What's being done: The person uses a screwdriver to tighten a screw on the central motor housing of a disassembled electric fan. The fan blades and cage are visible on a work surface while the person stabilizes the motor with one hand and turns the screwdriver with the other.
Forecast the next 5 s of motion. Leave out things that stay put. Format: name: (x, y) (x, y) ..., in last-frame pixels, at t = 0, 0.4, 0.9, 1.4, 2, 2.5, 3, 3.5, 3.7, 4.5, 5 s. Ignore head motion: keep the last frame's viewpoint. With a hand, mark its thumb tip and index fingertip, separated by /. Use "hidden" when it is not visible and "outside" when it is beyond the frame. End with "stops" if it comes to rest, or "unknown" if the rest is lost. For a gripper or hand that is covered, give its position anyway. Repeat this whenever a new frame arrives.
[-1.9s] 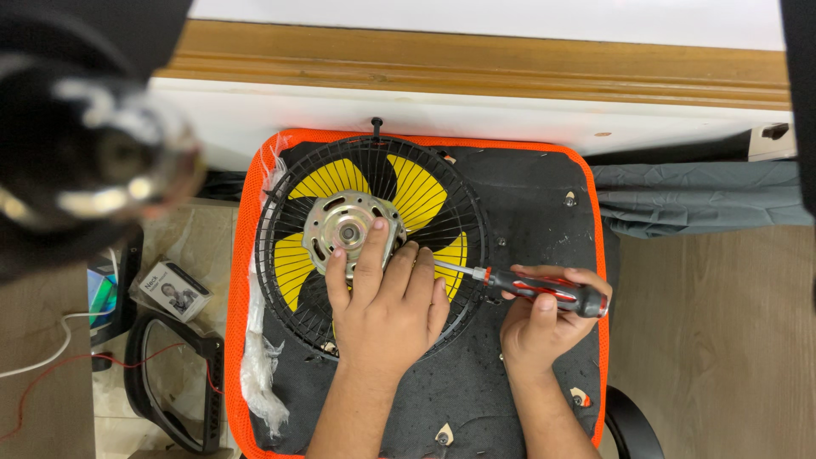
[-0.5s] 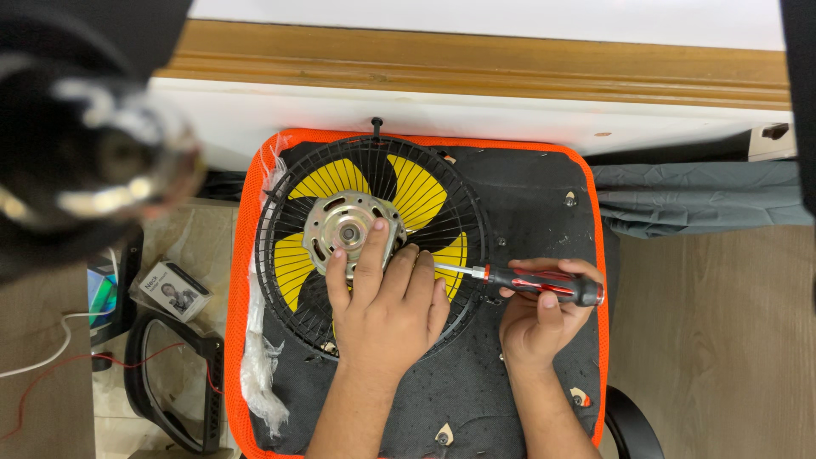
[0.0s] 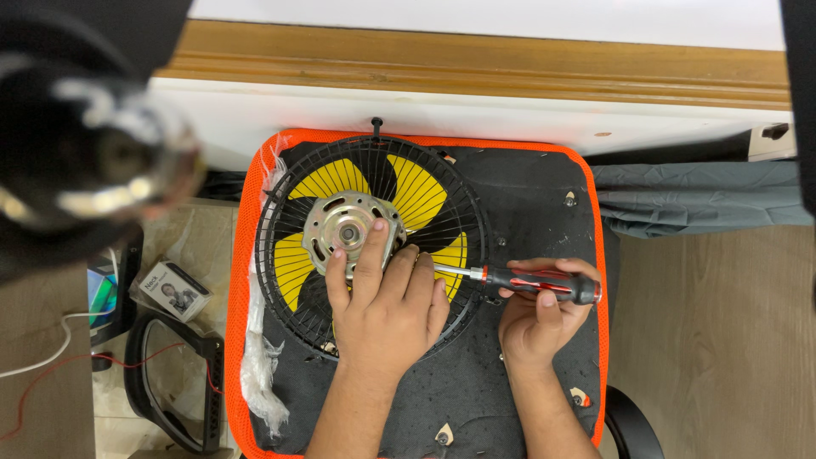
right hand: (546, 290)/(564, 260) (546, 287)/(564, 258) (547, 284)/(563, 257) (549, 281)/(561, 253) (553, 277)/(558, 250) (564, 279)/(572, 254) (557, 281)/(568, 255) (556, 280)/(566, 255) stops

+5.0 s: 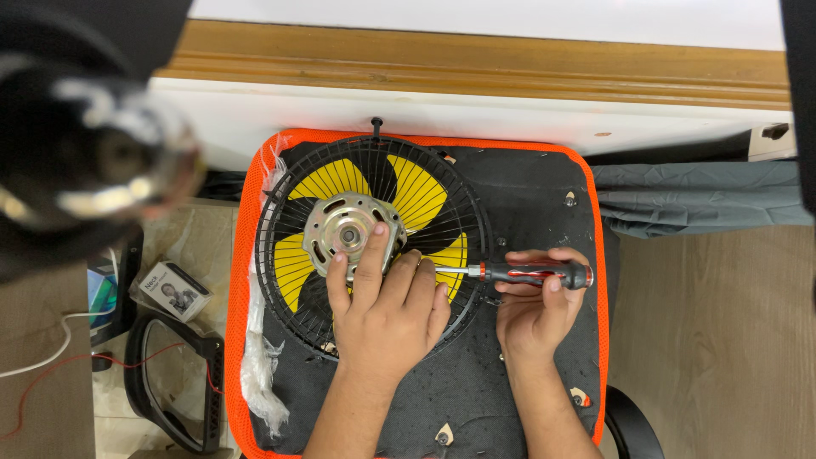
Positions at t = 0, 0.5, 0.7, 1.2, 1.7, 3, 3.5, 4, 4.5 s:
red and black screwdriver: (516, 273) (514, 270) (513, 269) (512, 267) (508, 266) (514, 281) (514, 292) stops
right hand: (554, 276)/(556, 250) (554, 274)/(553, 247) (554, 273)/(551, 246) (552, 272)/(547, 245) (552, 269)/(542, 242) (545, 294)/(584, 252) (533, 309)/(583, 277) (526, 301)/(594, 277) (522, 304)/(591, 278)

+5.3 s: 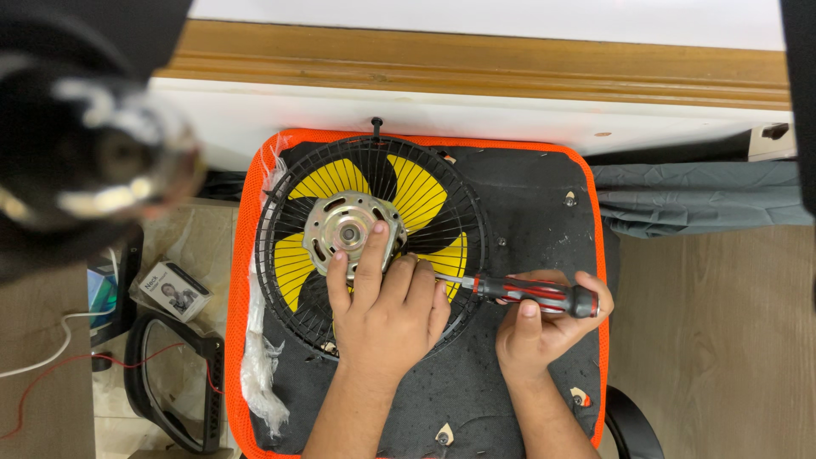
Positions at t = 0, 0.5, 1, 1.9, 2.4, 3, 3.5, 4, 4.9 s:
red and black screwdriver: (514, 289) (514, 288) (514, 287) (515, 280) (514, 286) (514, 284) (515, 280) (514, 274) (493, 282)
right hand: (528, 299)/(583, 274) (529, 298)/(581, 271) (528, 295)/(579, 269) (531, 288)/(578, 258) (529, 293)/(581, 269) (533, 291)/(578, 265) (533, 286)/(576, 260) (535, 280)/(571, 252) (518, 280)/(549, 262)

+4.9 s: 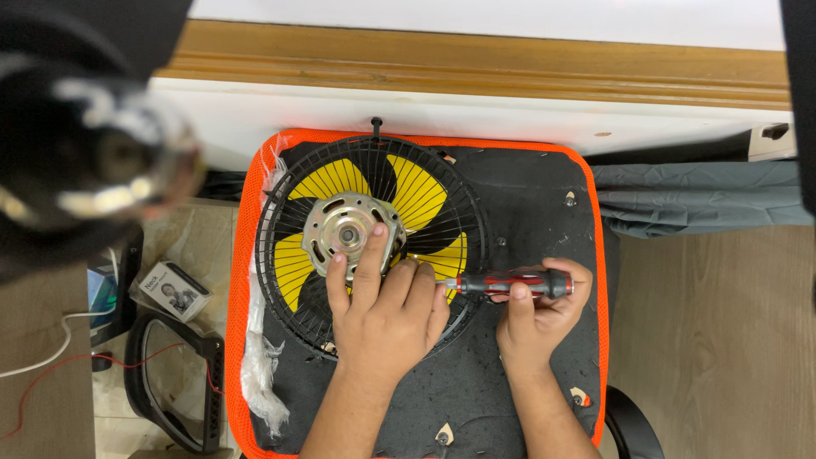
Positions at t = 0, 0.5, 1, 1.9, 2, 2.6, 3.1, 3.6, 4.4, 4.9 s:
right hand: (517, 281)/(548, 263) (538, 289)/(557, 272) (535, 296)/(564, 263) (525, 280)/(543, 265) (525, 276)/(541, 265) (525, 274)/(536, 259) (526, 265)/(531, 265) (528, 265)/(530, 262) (524, 262)/(526, 256) (524, 263)/(525, 254)

